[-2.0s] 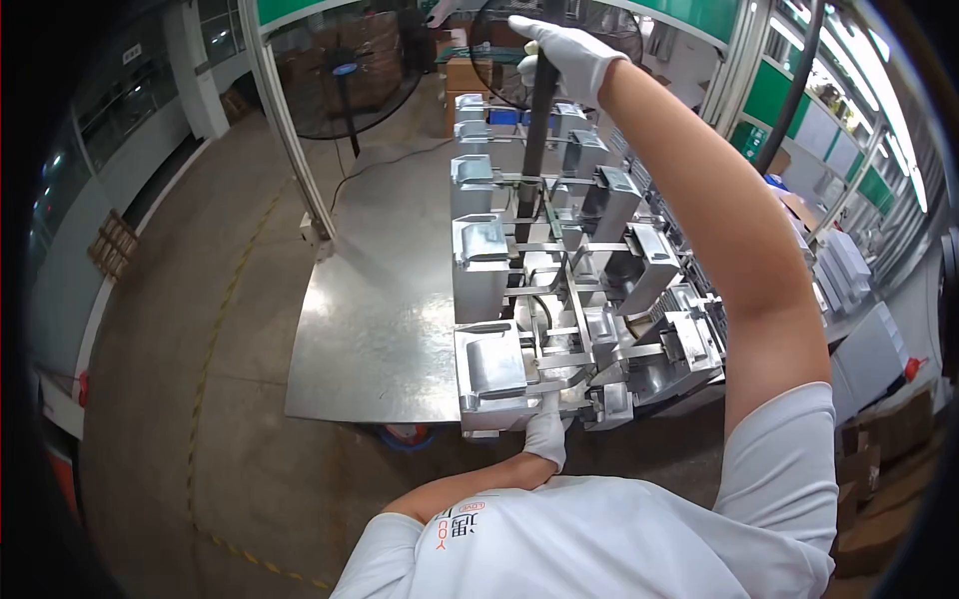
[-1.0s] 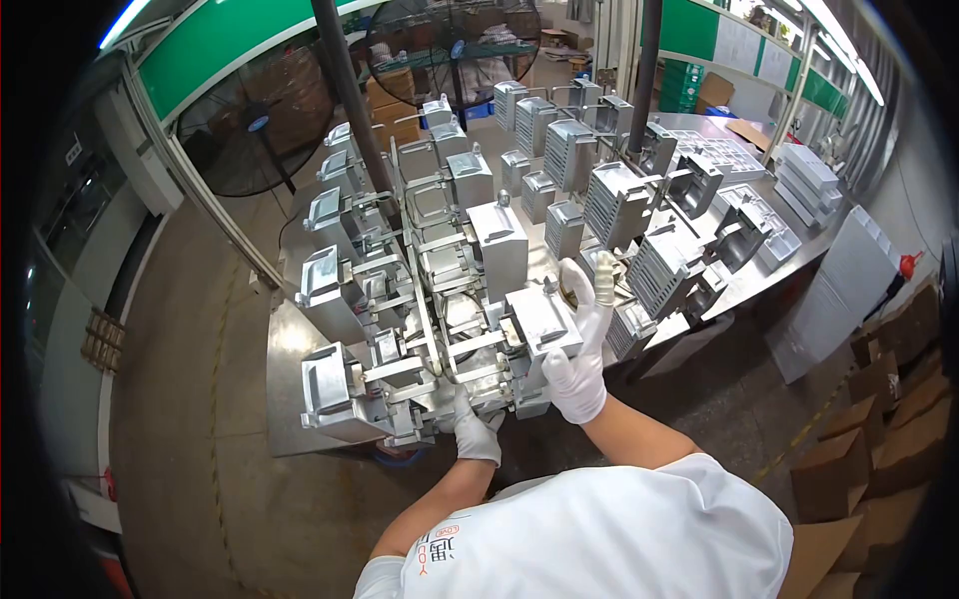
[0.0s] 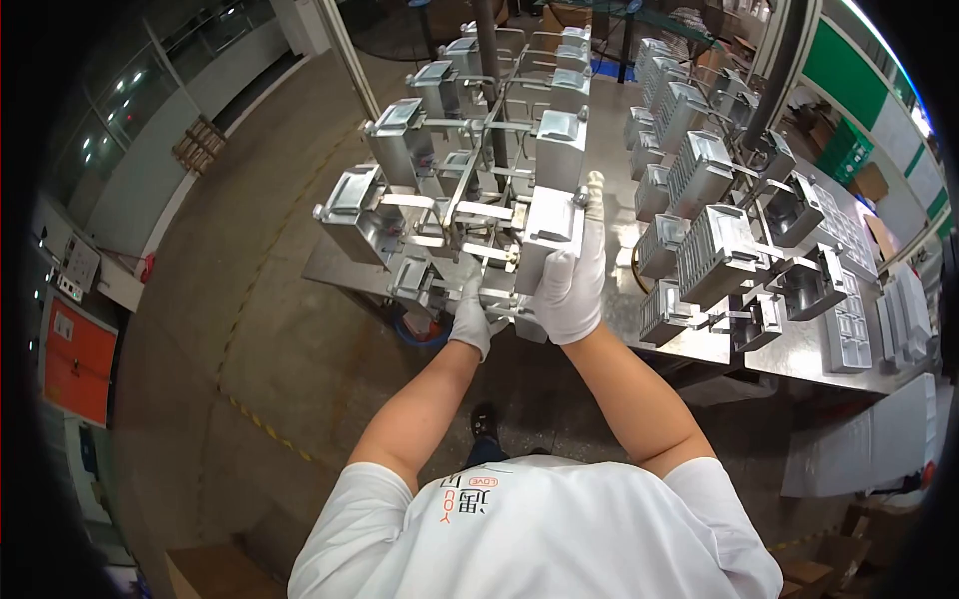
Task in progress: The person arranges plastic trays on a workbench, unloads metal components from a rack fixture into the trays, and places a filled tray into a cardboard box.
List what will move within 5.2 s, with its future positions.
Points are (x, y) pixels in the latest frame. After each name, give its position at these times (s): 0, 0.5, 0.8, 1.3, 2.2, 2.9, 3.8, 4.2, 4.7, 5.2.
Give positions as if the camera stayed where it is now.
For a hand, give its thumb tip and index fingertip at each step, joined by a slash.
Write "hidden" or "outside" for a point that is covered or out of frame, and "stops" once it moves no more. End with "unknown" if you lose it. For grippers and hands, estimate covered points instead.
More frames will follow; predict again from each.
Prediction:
metal rack fixture with silver components: (479, 172) (501, 184) (516, 183) (519, 192) (474, 158) (474, 158) hidden hidden hidden hidden
left hand: (470, 274)/(490, 283) (474, 269)/(490, 282) (474, 266)/(492, 283) (466, 305)/(486, 315) (518, 427)/(509, 427) (688, 451)/(682, 437) (844, 371)/(855, 358) (844, 368)/(836, 362) (840, 367)/(831, 364) (833, 370)/(824, 365)
right hand: (562, 245)/(601, 184) (574, 249)/(575, 202) (573, 253)/(584, 209) (608, 490)/(620, 485) (626, 546)/(623, 543) (705, 530)/(695, 530) (787, 486)/(776, 490) (858, 425)/(854, 426) (857, 351)/(855, 349) (925, 351)/(924, 347)

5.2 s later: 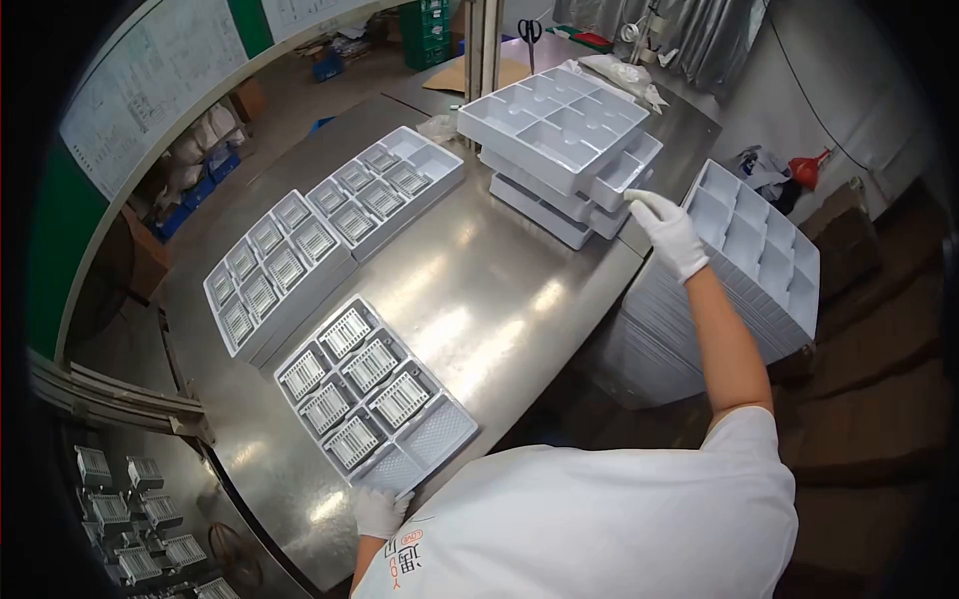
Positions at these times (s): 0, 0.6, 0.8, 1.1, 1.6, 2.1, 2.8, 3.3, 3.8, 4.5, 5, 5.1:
white plastic tray holding metal components: (375, 401) (372, 371) stops
empty white compartment tray: (754, 247) (746, 244) (742, 240) (759, 226) (756, 103) (668, 89) (665, 69) (733, 61) stops
empty white compartment tray: hidden hidden hidden hidden (806, 230) (749, 227) (746, 229) (776, 161) (602, 68) (583, 74) (604, 63) (596, 67)
left hand: (408, 495)/(389, 501) (632, 284)/(632, 269) (674, 267)/(666, 240) (701, 258)/(684, 217) (742, 197)/(723, 161) (577, 116)/(572, 118) (558, 114)/(529, 123) (527, 140)/(492, 128) (533, 144)/(491, 132) (595, 155)/(589, 133) (634, 117)/(633, 88) (633, 120)/(626, 92)
right hand: (637, 209)/(629, 198) (698, 206)/(709, 208) (700, 206)/(708, 209) (717, 191)/(729, 197) (755, 32)/(758, 53) (714, 192)/(727, 198) (710, 195)/(718, 200) (770, 103)/(775, 107) (596, 63)/(589, 67) (565, 92)/(564, 88) (651, 122)/(655, 112) (651, 135)/(655, 125)

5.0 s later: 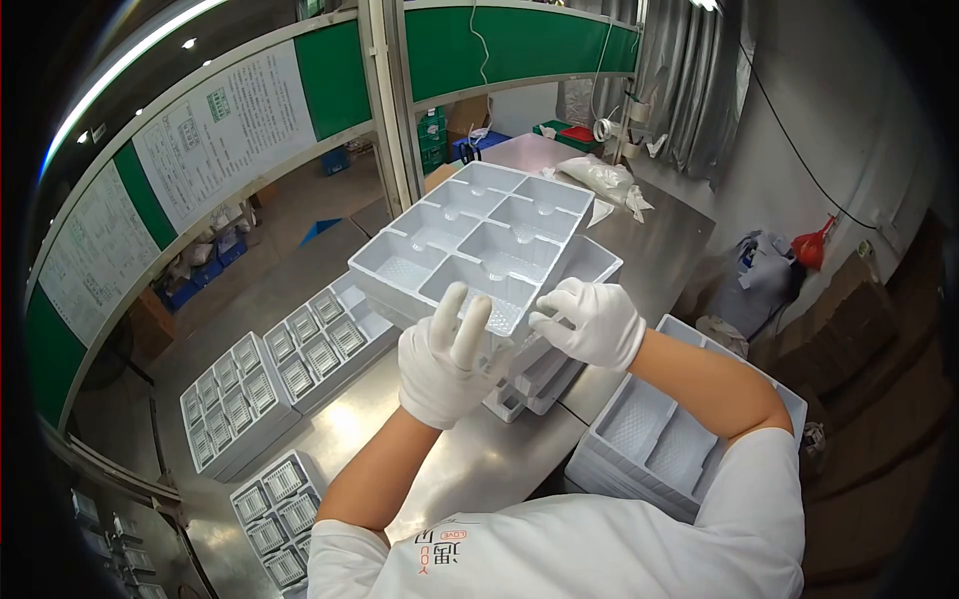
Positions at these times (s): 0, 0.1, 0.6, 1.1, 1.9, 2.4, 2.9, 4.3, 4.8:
empty white compartment tray: (475, 243) (476, 243) (471, 241) (437, 297) stops
empty white compartment tray: (689, 419) (689, 419) (689, 419) (700, 418) (705, 411) (646, 167) (452, 250) (551, 245) (551, 245)
left hand: (497, 334)/(482, 303) (505, 330)/(486, 298) (460, 333)/(442, 310) (514, 406)/(521, 392) (598, 464)/(602, 428) (468, 364)/(437, 321) (445, 347)/(440, 334) (604, 467)/(603, 421) (603, 464)/(599, 416)
right hand: (542, 319)/(550, 302) (549, 330)/(559, 312) (558, 332)/(560, 307) (641, 387)/(659, 379) (672, 360)/(684, 355) (673, 140)/(638, 116) (554, 248)/(538, 256) (648, 386)/(667, 381) (677, 366)/(698, 360)

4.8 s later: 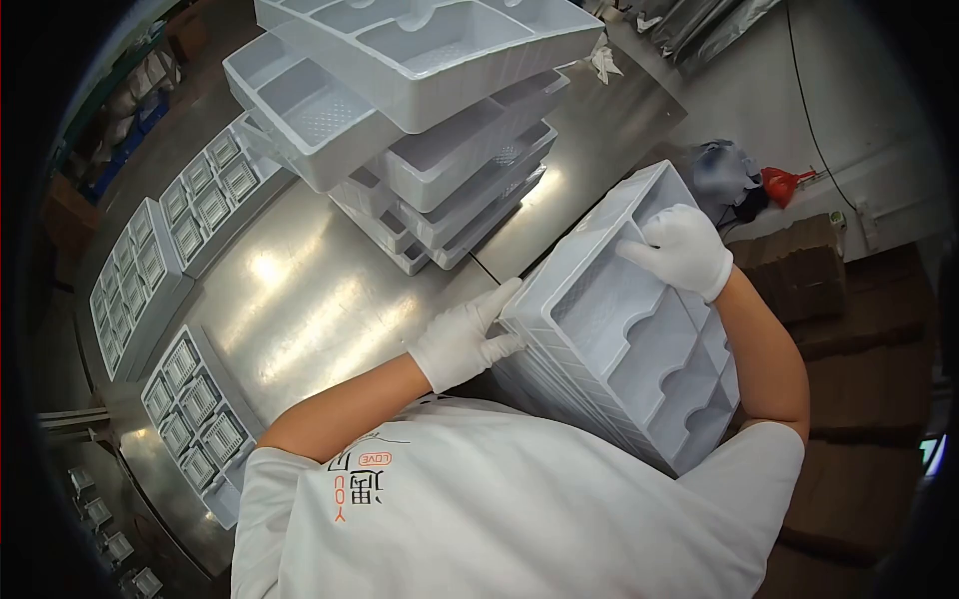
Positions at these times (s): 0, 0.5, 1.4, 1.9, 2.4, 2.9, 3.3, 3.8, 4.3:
empty white compartment tray: (637, 307) (791, 260) (340, 14) outside stops
empty white compartment tray: hidden (595, 330) (595, 330) (634, 317) (642, 314) (627, 277) (637, 272) (647, 249) (781, 116)
left hand: (514, 350)/(516, 287) (505, 341)/(520, 277) (483, 366)/(494, 301) (498, 356)/(510, 286) (502, 361)/(510, 288) (514, 340)/(508, 236) (516, 288)/(513, 240) (559, 315)/(609, 177) (357, 58)/(314, 55)
right hand: (630, 246)/(657, 247) (821, 140)/(809, 127) outside (605, 271)/(628, 267) (646, 257)/(657, 261) (661, 202)/(667, 159) (676, 352)/(711, 275) (710, 348)/(717, 333) (808, 138)/(798, 133)

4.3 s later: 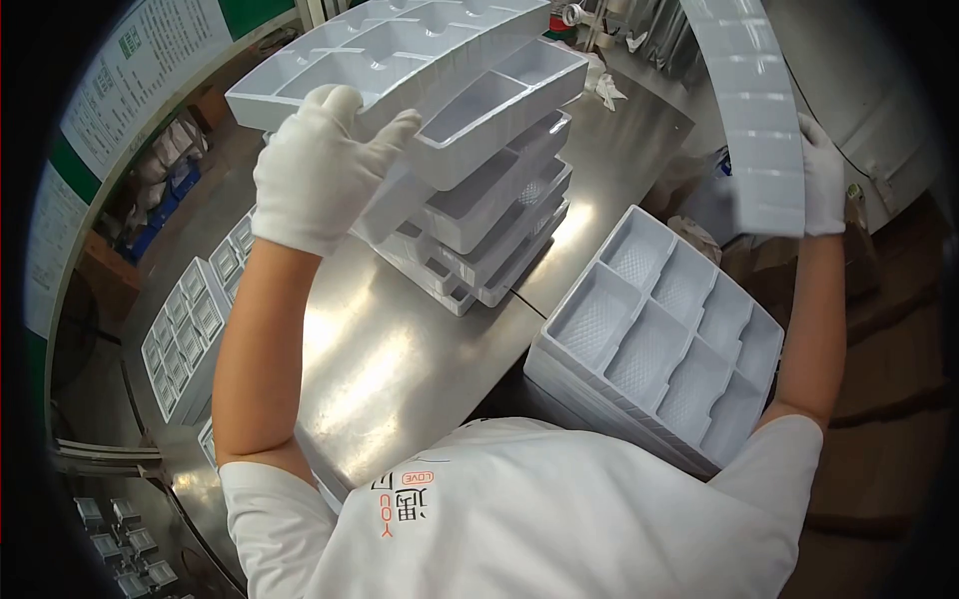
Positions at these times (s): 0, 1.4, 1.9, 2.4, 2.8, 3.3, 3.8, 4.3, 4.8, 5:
empty white compartment tray: (749, 105) (222, 170) (222, 170) hidden hidden hidden hidden hidden hidden hidden
left hand: (393, 130)/(356, 129) (446, 491)/(432, 478) outside outside outside outside unknown
right hand: (780, 117)/(773, 115) (360, 436)/(323, 463) outside outside outside (270, 561)/(264, 556) unknown

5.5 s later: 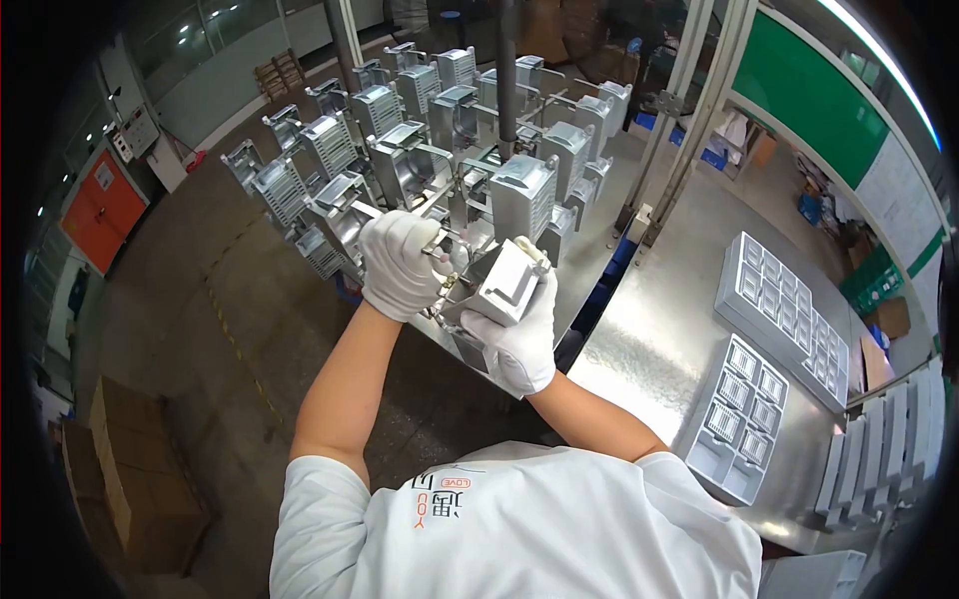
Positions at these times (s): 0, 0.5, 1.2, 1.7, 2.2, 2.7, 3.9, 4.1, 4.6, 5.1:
metal rack fixture with silver components: (487, 195) (487, 195) (487, 195) (487, 195) (491, 188) (516, 198) (697, 339) (683, 333) (734, 366) (716, 377)
silver slotted metal component: (505, 285) (677, 350) (775, 412) (719, 448) hidden hidden (722, 483) (722, 483) hidden hidden
left hand: (436, 247)/(437, 225) (447, 246)/(445, 215) (415, 236)/(392, 207) (431, 247)/(405, 214) (431, 288)/(364, 299) (472, 305)/(460, 307) (658, 446)/(640, 447) (651, 447)/(638, 443) (628, 486)/(627, 476) (373, 446)/(385, 441)
right hand: (469, 316)/(518, 250) (669, 357)/(668, 376) (754, 437)/(775, 392) (702, 462)/(720, 422) (719, 291)/(716, 257) (497, 3)/(476, 13) (833, 182)/(833, 203) (809, 136)/(814, 155) (844, 192)/(827, 188) unknown

